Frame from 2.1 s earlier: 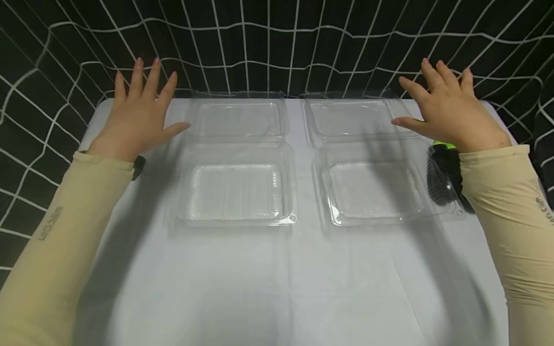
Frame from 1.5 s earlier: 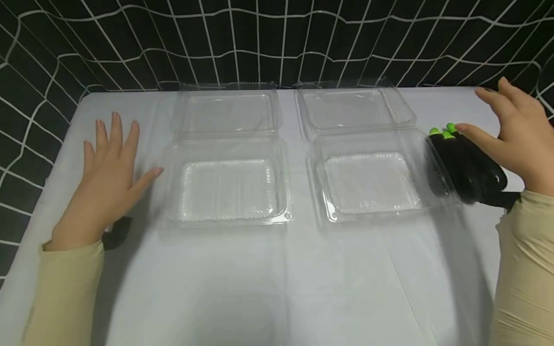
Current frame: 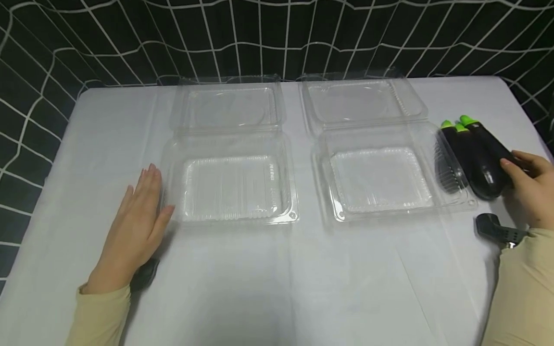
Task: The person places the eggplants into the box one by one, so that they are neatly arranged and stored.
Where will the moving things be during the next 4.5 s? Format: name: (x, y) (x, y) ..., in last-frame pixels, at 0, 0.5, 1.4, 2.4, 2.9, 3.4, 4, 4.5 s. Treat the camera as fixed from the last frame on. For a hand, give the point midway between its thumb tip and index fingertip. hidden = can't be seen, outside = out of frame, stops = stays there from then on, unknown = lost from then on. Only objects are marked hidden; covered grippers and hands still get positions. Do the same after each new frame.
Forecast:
dark purple eggplant with green stem: (492, 150) (495, 151) (491, 151) hidden (519, 136) (510, 124) (500, 109) (497, 105)

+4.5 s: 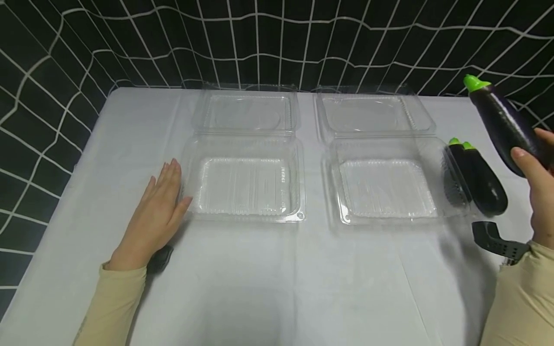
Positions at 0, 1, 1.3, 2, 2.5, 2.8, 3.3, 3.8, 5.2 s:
dark purple eggplant with green stem: (504, 124) (474, 128) (466, 131) (435, 133) (394, 129) (365, 131) (347, 136) (304, 162) (249, 196)
right hand: (515, 142) (485, 142) (478, 143) (449, 144) (413, 144) (388, 147) (370, 151) (331, 170) (273, 193)

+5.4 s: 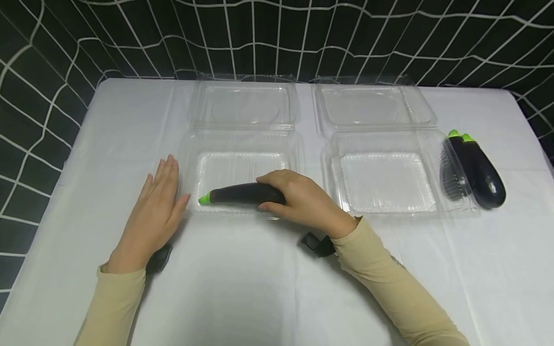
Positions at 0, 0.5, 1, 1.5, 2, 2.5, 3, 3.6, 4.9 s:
dark purple eggplant with green stem: (244, 194) (245, 199) (247, 202) stops
right hand: (273, 192) (274, 193) (277, 191) (301, 169) (339, 154) (390, 140) (427, 138) (474, 140) (497, 168)

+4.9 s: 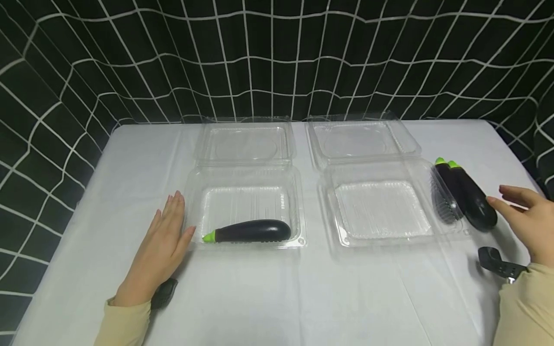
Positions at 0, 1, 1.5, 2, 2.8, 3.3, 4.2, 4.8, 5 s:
dark purple eggplant with green stem: (473, 196) (470, 193) (468, 193) (465, 191) (476, 189) (483, 180) (475, 168) (469, 167) (465, 166)
right hand: (487, 189) (472, 190) (470, 191) (470, 191) (479, 190) (486, 181) (483, 172) (475, 170) (471, 169)

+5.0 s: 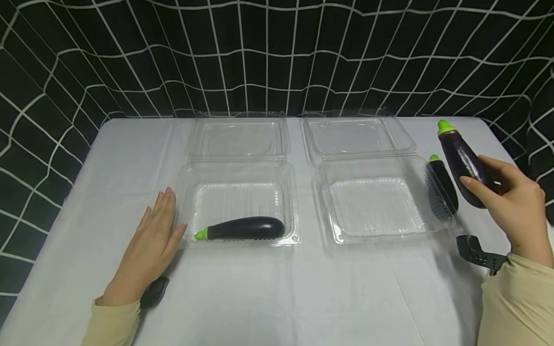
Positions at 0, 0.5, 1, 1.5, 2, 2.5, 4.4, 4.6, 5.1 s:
dark purple eggplant with green stem: (464, 163) (455, 163) (441, 163) (425, 166) (412, 168) (392, 170) (316, 171) (310, 172) (292, 177)
right hand: (466, 167) (458, 167) (444, 168) (429, 170) (416, 174) (400, 177) (330, 178) (325, 180) (310, 184)

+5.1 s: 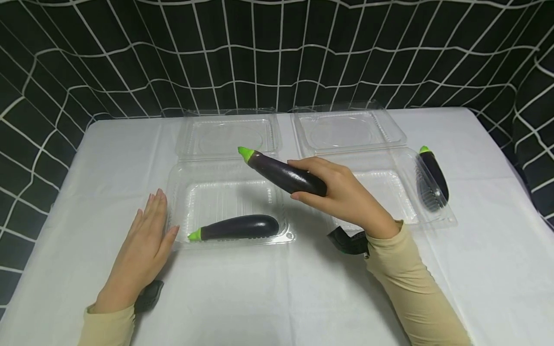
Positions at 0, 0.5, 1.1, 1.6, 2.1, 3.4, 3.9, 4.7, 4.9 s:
dark purple eggplant with green stem: (283, 174) (260, 185) (237, 194) (236, 199) stops
right hand: (302, 180) (281, 189) (261, 196) (260, 199) (262, 199) (268, 194) (281, 181) (301, 143) (298, 138)

